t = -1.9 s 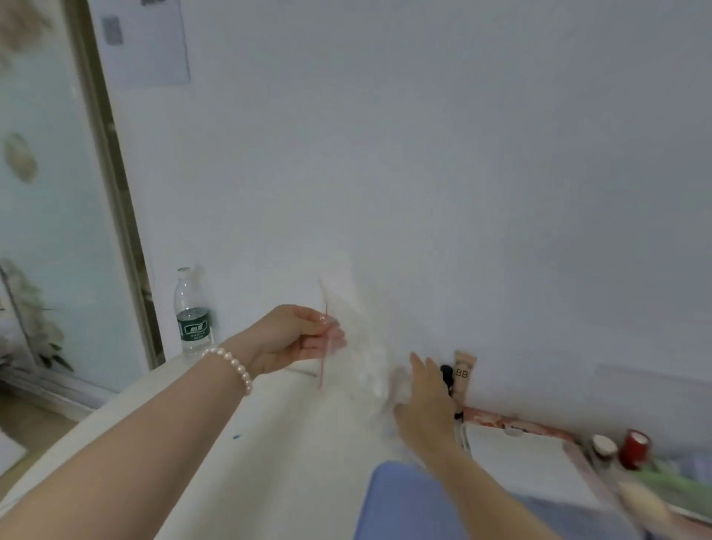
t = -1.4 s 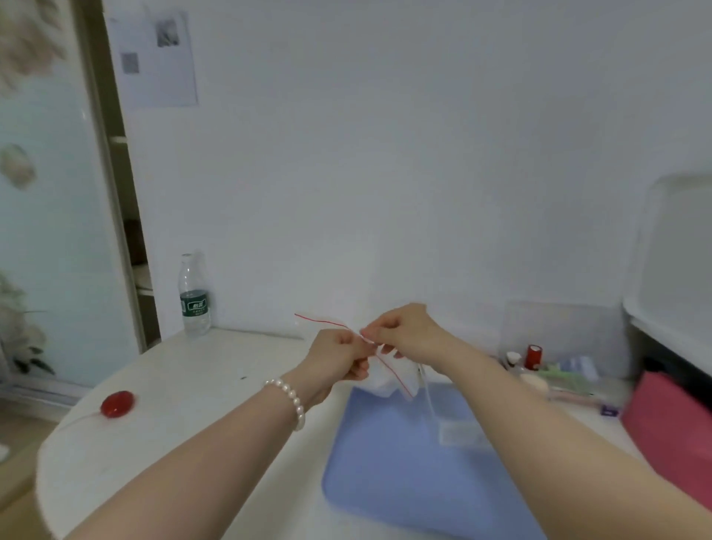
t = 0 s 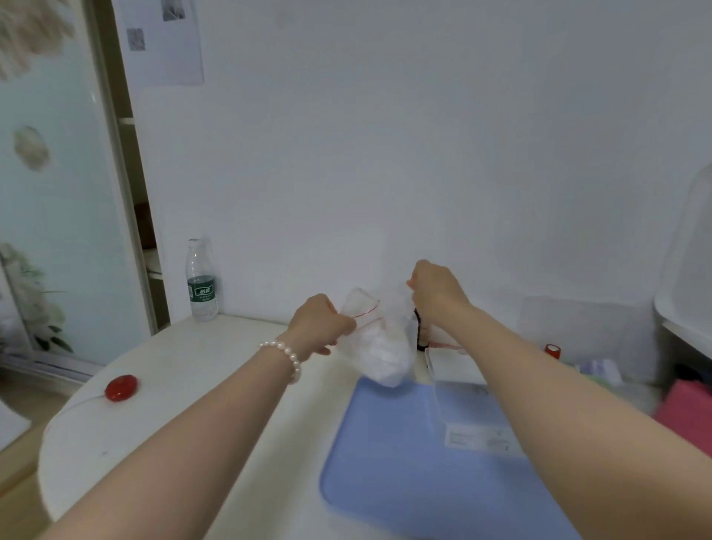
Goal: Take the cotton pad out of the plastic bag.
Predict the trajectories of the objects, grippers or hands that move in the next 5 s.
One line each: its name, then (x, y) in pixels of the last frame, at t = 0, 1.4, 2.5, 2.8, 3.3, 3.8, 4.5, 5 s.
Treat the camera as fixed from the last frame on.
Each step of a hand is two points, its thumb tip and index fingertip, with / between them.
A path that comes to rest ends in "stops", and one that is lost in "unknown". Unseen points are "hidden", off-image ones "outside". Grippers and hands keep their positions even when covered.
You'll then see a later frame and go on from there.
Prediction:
clear zip bag of cotton pads: (379, 340) (374, 345) (376, 363) (372, 354) (353, 348) (360, 355) (354, 357) (357, 360)
stack of white cotton pads: hidden hidden hidden hidden hidden (376, 365) (367, 384) (374, 379)
left hand: (348, 325)/(338, 320) (342, 300)/(351, 286) (348, 362)/(347, 374) (351, 351)/(355, 378) (341, 361)/(341, 384) (343, 358)/(345, 384) (349, 377)/(348, 400) (340, 370)/(340, 393)
right hand: (420, 284)/(415, 288) (424, 320)/(411, 316) (431, 352)/(430, 361) (386, 371)/(386, 375) (370, 366)/(368, 343) (409, 427)/(394, 400) (377, 388)/(366, 363) (386, 377)/(375, 361)

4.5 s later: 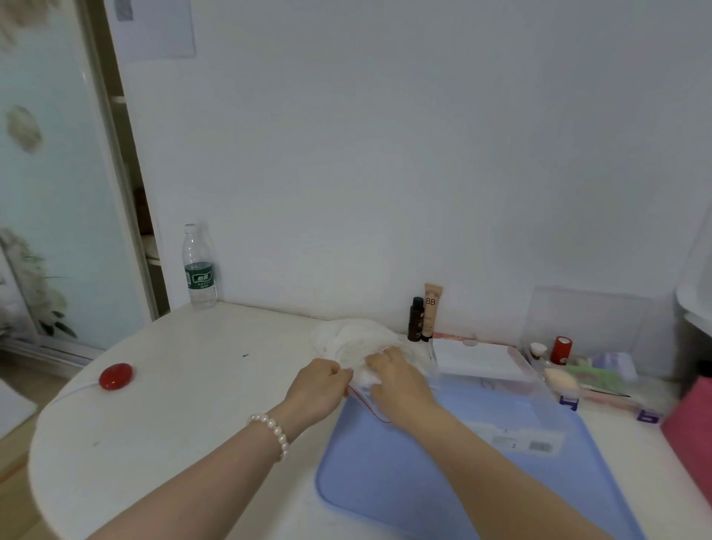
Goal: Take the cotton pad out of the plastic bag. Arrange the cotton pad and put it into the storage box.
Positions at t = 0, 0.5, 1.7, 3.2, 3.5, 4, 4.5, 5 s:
clear zip bag of cotton pads: (354, 349) (357, 352) (368, 365) stops
stack of white cotton pads: (367, 376) (374, 372) (462, 397) (439, 374) stops
left hand: (348, 370)/(347, 395) (338, 362)/(339, 387) (461, 382)/(465, 387) (422, 357)/(451, 360) (447, 383)/(455, 362) (430, 368)/(451, 358) (435, 369)/(448, 357) (421, 362)/(450, 361)
right hand: (377, 381)/(367, 355) (387, 370)/(376, 353) (459, 390)/(477, 372) (450, 366)/(456, 375) (445, 369)/(454, 361) (457, 367)/(459, 374) (465, 366)/(460, 361) (444, 372)/(454, 365)

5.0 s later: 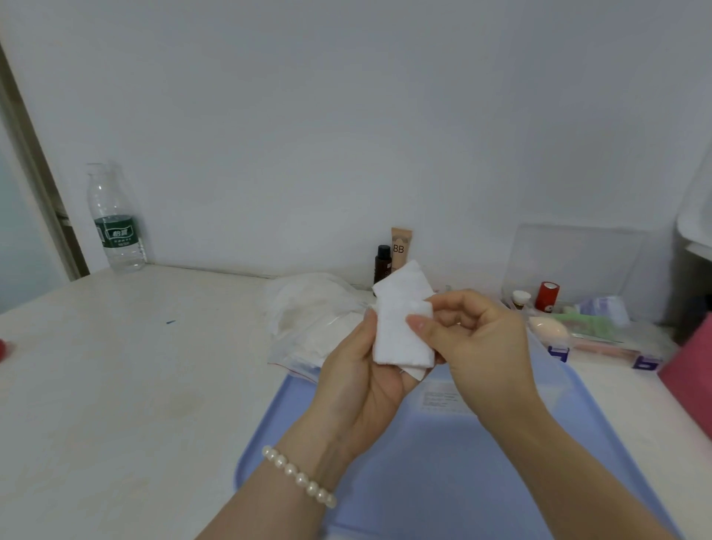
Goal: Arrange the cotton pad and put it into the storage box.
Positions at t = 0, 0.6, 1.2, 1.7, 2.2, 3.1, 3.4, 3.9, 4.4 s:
stack of white cotton pads: (403, 321) (398, 338) (439, 354) (425, 353) (430, 350) (415, 354) (407, 355) (406, 356) (427, 329)
left hand: (377, 307)/(418, 306) (394, 316)/(433, 320) (426, 349)/(449, 347) (412, 336)/(436, 332) (423, 347)/(447, 331) (410, 336)/(425, 331) (383, 325)/(420, 334) (388, 336)/(427, 335) (391, 327)/(414, 324)
right hand: (408, 317)/(421, 305) (406, 354)/(404, 356) (467, 323)/(451, 294) (434, 324)/(440, 304) (440, 321)/(437, 318) (413, 343)/(423, 338) (406, 344)/(411, 323) (408, 347)/(407, 331) (442, 324)/(463, 310)

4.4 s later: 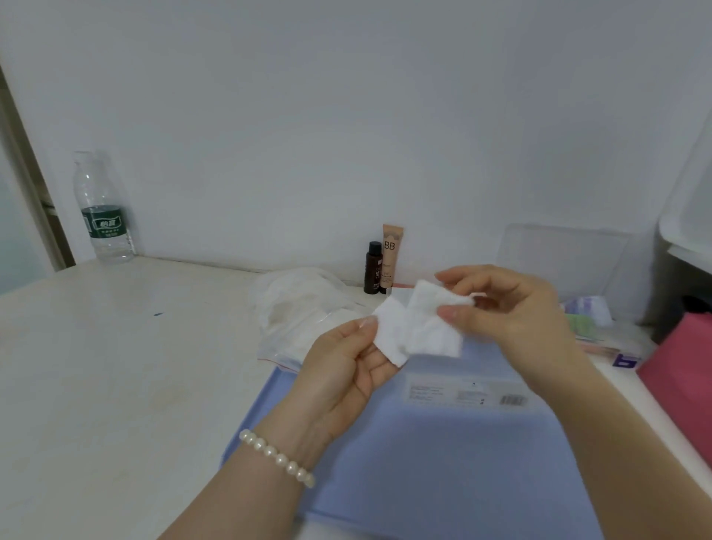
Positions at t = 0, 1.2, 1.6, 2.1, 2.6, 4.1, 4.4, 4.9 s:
clear zip bag of cotton pads: (307, 314) (326, 343) (298, 340) (295, 350) (314, 330) stops
stack of white cotton pads: (414, 323) (313, 289) (286, 290) (302, 292) (344, 301) (424, 357) (409, 349) (419, 340)
loose bunch of white cotton pads: hidden hidden (319, 353) (303, 358) (436, 335) (508, 338) (484, 385) (477, 354)
single white cotton pad: hidden hidden hidden hidden hidden hidden (498, 407) (472, 378)
left hand: (379, 322)/(402, 319) (322, 292)/(320, 281) (292, 291)/(287, 282) (308, 293)/(305, 285) (349, 301)/(348, 289) (415, 369)/(427, 345) (404, 358)/(416, 331) (392, 325)/(420, 330)
right hand: (428, 319)/(448, 305) (397, 309)/(389, 315) (323, 359)/(307, 322) (317, 346)/(310, 341) (425, 297)/(434, 305) (519, 337)/(508, 311) (419, 340)/(432, 342) (440, 318)/(450, 316)

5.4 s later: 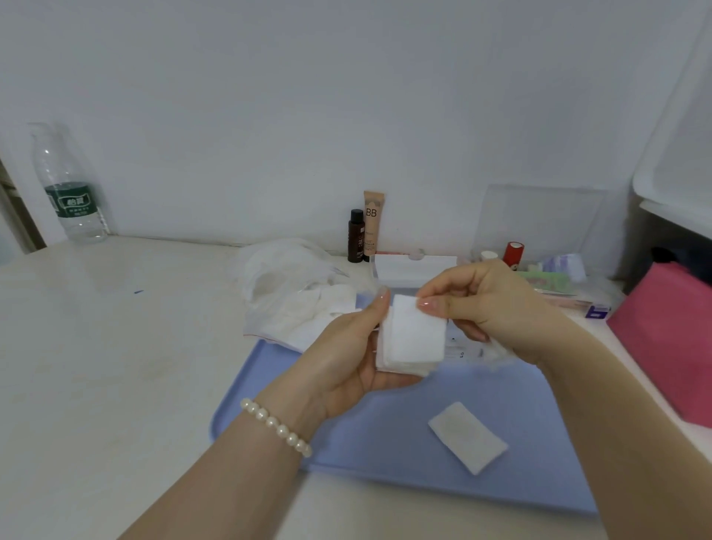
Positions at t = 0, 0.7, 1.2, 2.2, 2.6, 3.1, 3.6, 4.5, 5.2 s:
stack of white cotton pads: (412, 334) (407, 337) (389, 327) (410, 338) (408, 340) (426, 355) (394, 321) stops
loose bunch of white cotton pads: (497, 350) hidden hidden (498, 362) (496, 364) (455, 301) (433, 272) (421, 299) (414, 306)
single white cotton pad: (468, 438) (468, 438) (467, 438) (418, 336) hidden hidden hidden hidden hidden
left hand: (390, 289)/(420, 315) (425, 340)/(429, 321) (401, 337)/(403, 317) (418, 385)/(431, 331) (429, 325)/(440, 324) (434, 356)/(449, 318) (405, 315)/(420, 298) (391, 297)/(417, 290) (396, 325)/(427, 300)
right hand: (419, 304)/(418, 307) (405, 311)/(402, 310) (462, 435)/(443, 407) (406, 317)/(414, 318) (402, 312)/(406, 318) (450, 243)/(434, 264) (435, 269)/(431, 261) (425, 285)/(412, 271) (419, 293)/(403, 284)

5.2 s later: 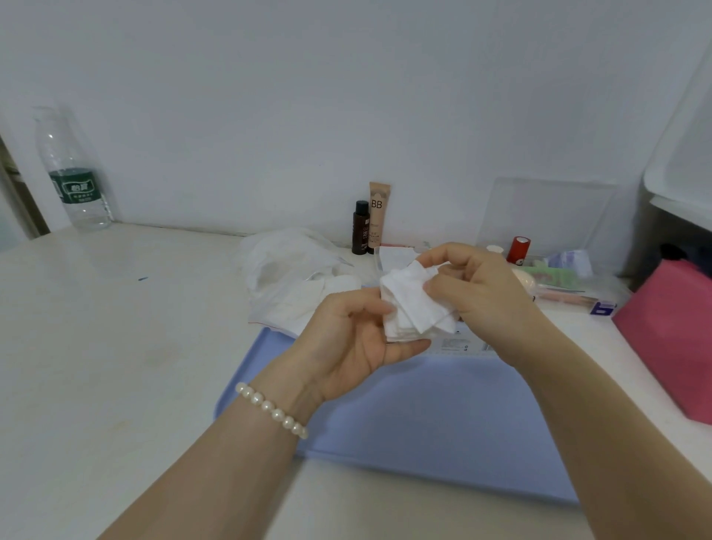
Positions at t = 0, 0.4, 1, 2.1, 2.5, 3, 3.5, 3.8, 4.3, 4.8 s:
stack of white cotton pads: (403, 314) (400, 310) (399, 299) (391, 304) (397, 302) (401, 294) (404, 294) (399, 300) (404, 297) (421, 327)
loose bunch of white cotton pads: (421, 297) (412, 293) (429, 255) (408, 288) (410, 293) (423, 290) (462, 255) (412, 279) hidden hidden
left hand: (402, 315)/(434, 291) (402, 324)/(426, 293) (406, 306)/(414, 285) (401, 291)/(418, 280) (381, 267)/(420, 278) (407, 302)/(419, 283) (403, 309)/(416, 291) (408, 311)/(418, 290) (382, 266)/(416, 278) (424, 353)/(443, 317)
right hand: (425, 285)/(410, 274) (419, 289)/(420, 256) (441, 268)/(452, 255) (402, 292)/(420, 288) (404, 297)/(419, 290) (417, 272)/(418, 273) (485, 266)/(465, 254) (419, 287)/(419, 273) (410, 300)/(417, 289) (399, 301)/(408, 289)

